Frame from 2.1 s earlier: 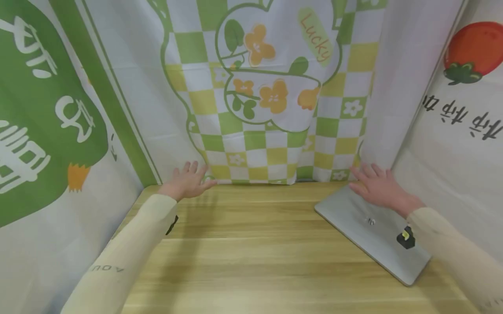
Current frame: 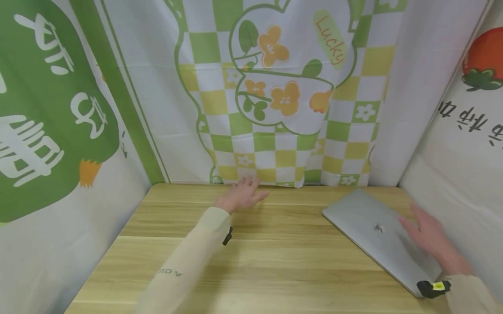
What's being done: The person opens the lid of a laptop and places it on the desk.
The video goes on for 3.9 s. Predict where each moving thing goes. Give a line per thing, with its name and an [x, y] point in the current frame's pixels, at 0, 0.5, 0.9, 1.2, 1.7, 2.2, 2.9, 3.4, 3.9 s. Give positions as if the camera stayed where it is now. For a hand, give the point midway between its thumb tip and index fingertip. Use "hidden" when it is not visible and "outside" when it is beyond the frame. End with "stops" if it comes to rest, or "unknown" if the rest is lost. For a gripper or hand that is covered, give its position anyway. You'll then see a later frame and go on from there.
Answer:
left hand: [257, 184] [269, 188] [279, 190] [286, 193] [298, 197] [309, 199] [320, 203] [325, 205] [328, 208]
right hand: [397, 208] [411, 219] [417, 224] [420, 227] [421, 231] [424, 236] [433, 241] [437, 244] [439, 248]

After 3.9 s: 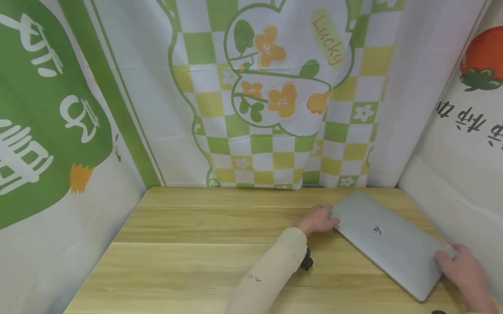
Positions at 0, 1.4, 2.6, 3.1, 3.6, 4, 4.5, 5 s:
silver laptop: [382, 237] [382, 237] [374, 238] [371, 237] [364, 237] [361, 238] [356, 237] [351, 238]
left hand: [327, 210] [324, 220] [312, 220] [311, 219] [306, 222] [305, 222] [300, 222] [298, 223]
right hand: [439, 250] [437, 252] [421, 244] [420, 243] [412, 238] [410, 237] [403, 234] [399, 233]

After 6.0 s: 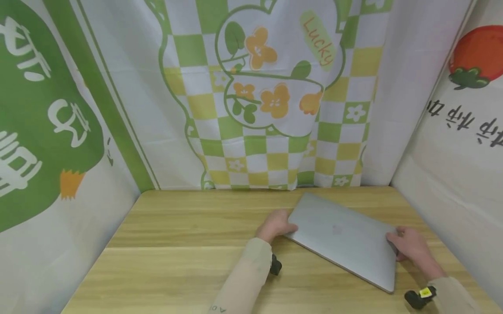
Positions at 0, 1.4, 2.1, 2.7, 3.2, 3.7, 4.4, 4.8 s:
silver laptop: [339, 236] [321, 238] [315, 238] [306, 239] [300, 239] [291, 239] [285, 240] [284, 243]
left hand: [285, 226] [266, 227] [258, 232] [251, 237] [242, 240] [236, 243] [231, 254] [231, 258]
right hand: [384, 229] [364, 226] [355, 224] [345, 221] [334, 219] [325, 216] [314, 212] [313, 213]

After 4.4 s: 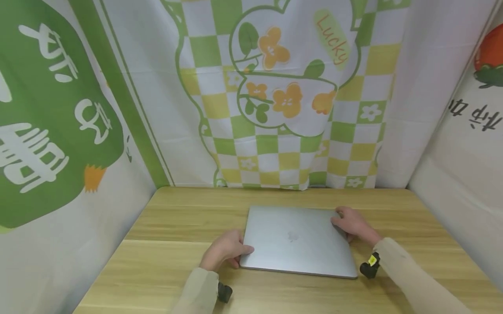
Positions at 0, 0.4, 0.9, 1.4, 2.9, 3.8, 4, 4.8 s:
left hand: [241, 250] [241, 255] [238, 262] [237, 263] [236, 253] [237, 249] [237, 252] [238, 258]
right hand: [326, 213] [325, 214] [325, 219] [324, 222] [297, 251] [277, 273] stops

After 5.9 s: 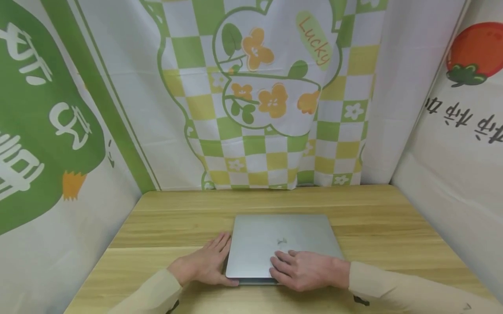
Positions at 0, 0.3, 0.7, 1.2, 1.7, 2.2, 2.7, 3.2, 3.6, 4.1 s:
right hand: [268, 272] [268, 269] [268, 262] [270, 253] [270, 245] [270, 237] [272, 228] [273, 214] [273, 208] [273, 202]

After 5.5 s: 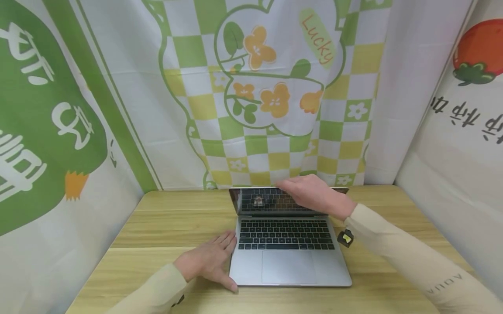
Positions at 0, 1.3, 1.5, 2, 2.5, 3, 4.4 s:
silver laptop: [288, 235] [287, 229] [287, 228] [286, 227] [286, 226] stops
right hand: [272, 187] [280, 172] [282, 172] [284, 169] [285, 167] [286, 165] [293, 161]

